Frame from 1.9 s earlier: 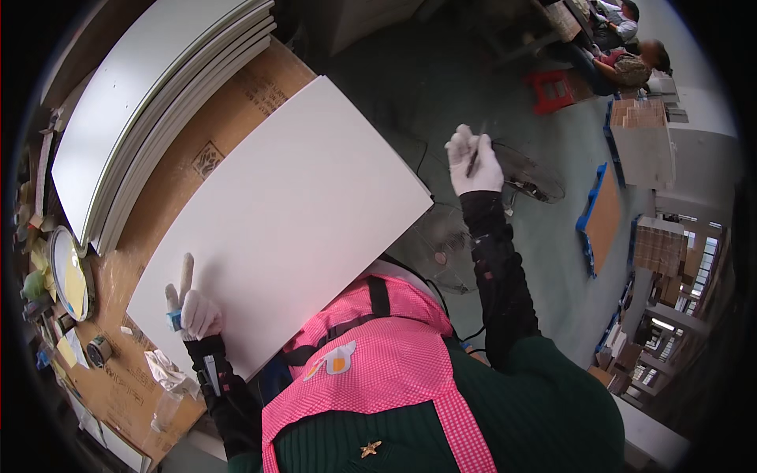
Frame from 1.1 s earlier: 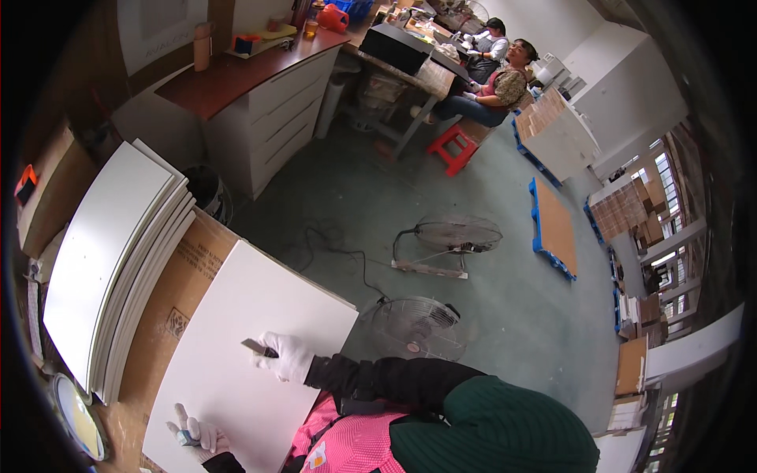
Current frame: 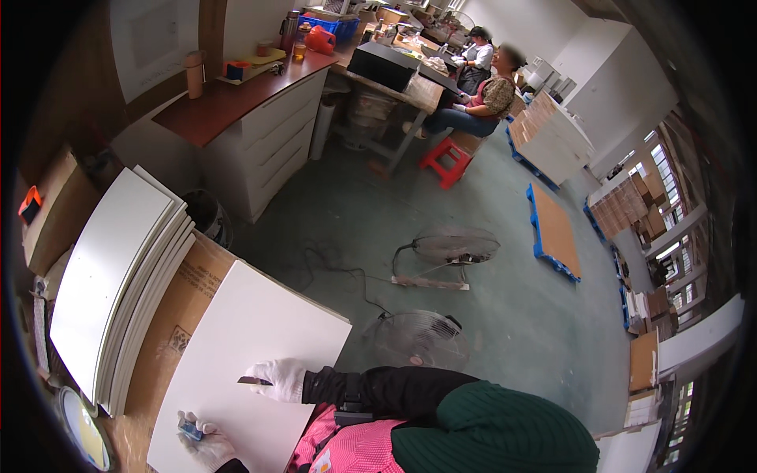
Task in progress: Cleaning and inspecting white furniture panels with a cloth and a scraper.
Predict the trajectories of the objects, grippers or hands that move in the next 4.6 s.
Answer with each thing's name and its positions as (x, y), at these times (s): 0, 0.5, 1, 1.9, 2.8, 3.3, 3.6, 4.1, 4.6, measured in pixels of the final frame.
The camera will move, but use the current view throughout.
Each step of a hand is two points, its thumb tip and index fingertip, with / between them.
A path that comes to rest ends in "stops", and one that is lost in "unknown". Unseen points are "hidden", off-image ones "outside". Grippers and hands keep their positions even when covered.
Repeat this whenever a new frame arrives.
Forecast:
white furniture panel: (245, 367) (245, 367) (245, 367) (257, 381) (170, 383) (262, 421) (276, 415) (276, 421) (279, 422)
metal scraper blade: (254, 381) (262, 376) (255, 363) (271, 263) hidden hidden (374, 318) (245, 306) (229, 335)
small blue block: (190, 430) (198, 465) outside stops
left hand: (180, 431)/(178, 414) outside/(190, 462) outside outside unknown
right hand: (258, 391)/(249, 380) (263, 390)/(260, 383) (251, 373)/(246, 359) (269, 277)/(276, 264) (234, 190)/(231, 186) (351, 289)/(347, 301) (366, 300)/(363, 302) (245, 313)/(245, 303) (200, 418)/(191, 411)

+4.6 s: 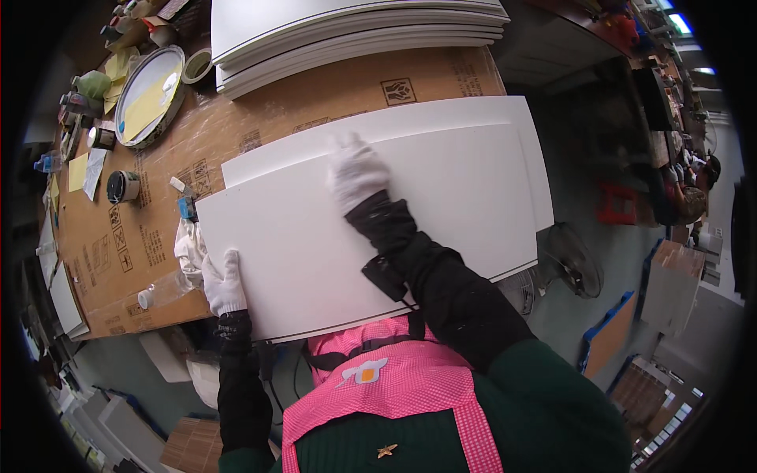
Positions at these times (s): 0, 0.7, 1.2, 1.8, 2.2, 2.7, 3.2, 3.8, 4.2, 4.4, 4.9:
white furniture panel: (369, 231) (362, 239) (353, 241) (372, 238) (386, 227) (382, 238) (377, 237) (381, 239) (374, 239) (369, 242) (380, 240)
metal scraper blade: (472, 132) (419, 138) (461, 138) (503, 124) hidden hidden hidden hidden (263, 202) (329, 171) (306, 184)
left hand: (232, 251)/(213, 248) (224, 254)/(210, 248) (219, 256)/(208, 251) (223, 254)/(218, 246) (236, 255)/(236, 245) (248, 254)/(241, 240) (260, 258)/(253, 241) (255, 257)/(245, 243) stops
right hand: (339, 161)/(336, 148) (434, 143)/(435, 129) (465, 142)/(466, 126) (509, 133)/(503, 118) (303, 178)/(299, 170) (279, 187)/(273, 168) (276, 192)/(274, 176) (245, 224)/(229, 199) (289, 206)/(279, 182) (318, 188)/(316, 163) (307, 199)/(301, 175)

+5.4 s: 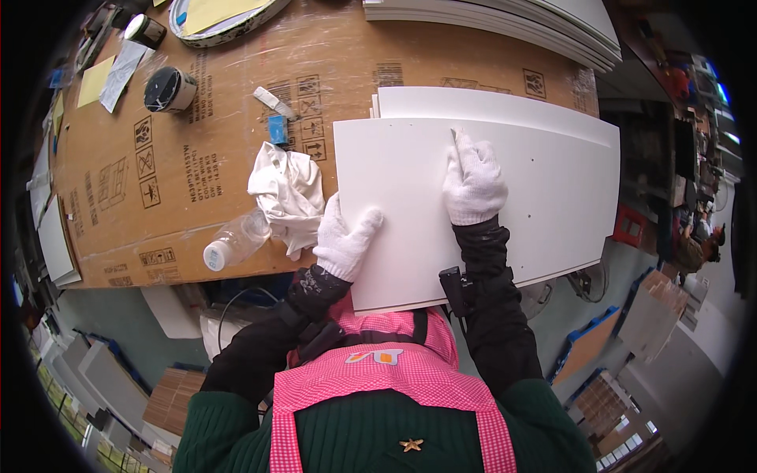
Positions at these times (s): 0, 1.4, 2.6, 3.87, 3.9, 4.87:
white furniture panel: (509, 213) (498, 200) (478, 216) (484, 213) (486, 215) (480, 205)
metal scraper blade: (455, 143) (374, 143) hidden hidden hidden hidden
left hand: (376, 210)/(359, 190) (380, 207)/(365, 189) (315, 203)/(376, 213) (321, 224)/(370, 240) (324, 228)/(373, 245) (331, 242)/(341, 234)
right hand: (457, 157)/(457, 128) (387, 155)/(372, 130) (386, 254)/(359, 250) (413, 302)/(403, 288) (430, 296)/(422, 282) (469, 282)/(460, 270)

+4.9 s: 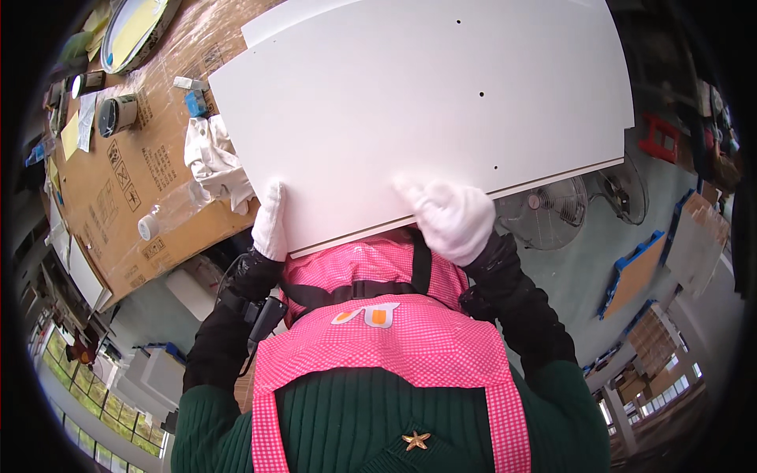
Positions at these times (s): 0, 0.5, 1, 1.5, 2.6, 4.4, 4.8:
white furniture panel: (444, 106) (445, 106) (440, 107) (417, 102) (409, 99) (419, 94) (416, 96)
left hand: (272, 187)/(290, 177) (273, 187)/(292, 182) (264, 189)/(287, 186) (251, 188)/(276, 178) (242, 189)/(264, 169) (250, 188)/(273, 169) (247, 194)/(267, 181)
right hand: (430, 200)/(408, 185) (394, 177)/(385, 158) (404, 145)/(400, 127) (525, 132)/(528, 129) (621, 169)/(626, 160) (625, 163)/(629, 156) (440, 55)/(433, 44)

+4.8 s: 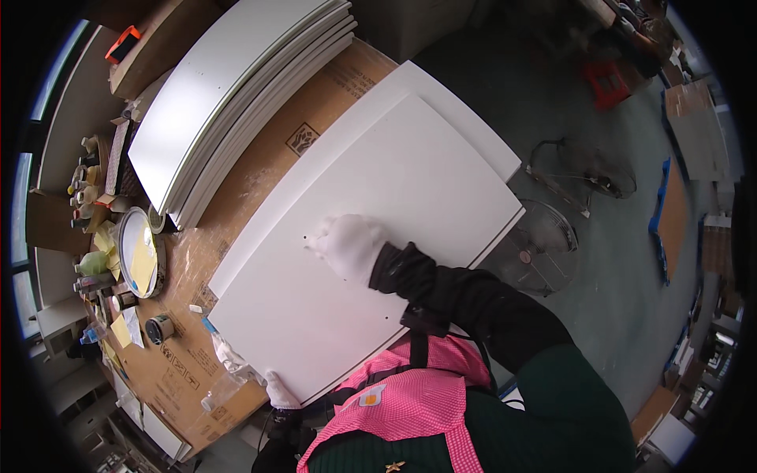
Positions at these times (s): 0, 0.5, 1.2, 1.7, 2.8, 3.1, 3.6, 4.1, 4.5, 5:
white furniture panel: (355, 254) (356, 264) (357, 268) (351, 266) (373, 224) (365, 249) (350, 261) (357, 261) stops
white cloth: (231, 357) (231, 357) (231, 357) (231, 357) (242, 361) (207, 325) (261, 243) (254, 225) (467, 67) (234, 295)
left hand: (266, 373)/(279, 358) (267, 376)/(284, 367) (264, 377)/(280, 374) (261, 382)/(279, 375) (321, 345)/(326, 342) (303, 353)/(307, 348) (293, 355)/(277, 348) (288, 358)/(276, 354) (285, 361)/(276, 355) (278, 360)/(277, 346)
right hand: (323, 249)/(317, 241) (357, 163)/(349, 157) (421, 87)/(400, 79) (527, 218)/(503, 208) (250, 357)/(238, 351) (234, 317)/(200, 309) (259, 230)/(248, 213) (271, 228)/(267, 221) (447, 105)/(452, 91) (237, 300)/(219, 281)

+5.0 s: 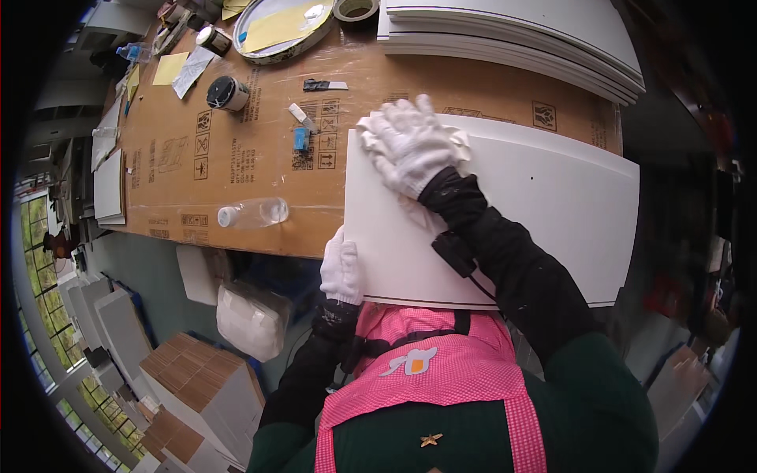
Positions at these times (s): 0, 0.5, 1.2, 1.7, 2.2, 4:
white furniture panel: (503, 227) (487, 222) (487, 222) (487, 222) (492, 220) (504, 224)
white cloth: (402, 151) (518, 183) (492, 159) (432, 320) (414, 294) (589, 155)
left hand: (352, 239)/(347, 222) (286, 251)/(297, 234) (300, 244)/(336, 229) (275, 240)/(316, 234) (307, 179)/(319, 169) (337, 191)/(326, 186)
right hand: (378, 153)/(377, 121) (505, 181)/(496, 159) (462, 156)/(467, 115) (441, 305)/(423, 303) (411, 315)/(389, 305) (565, 142)/(572, 123)

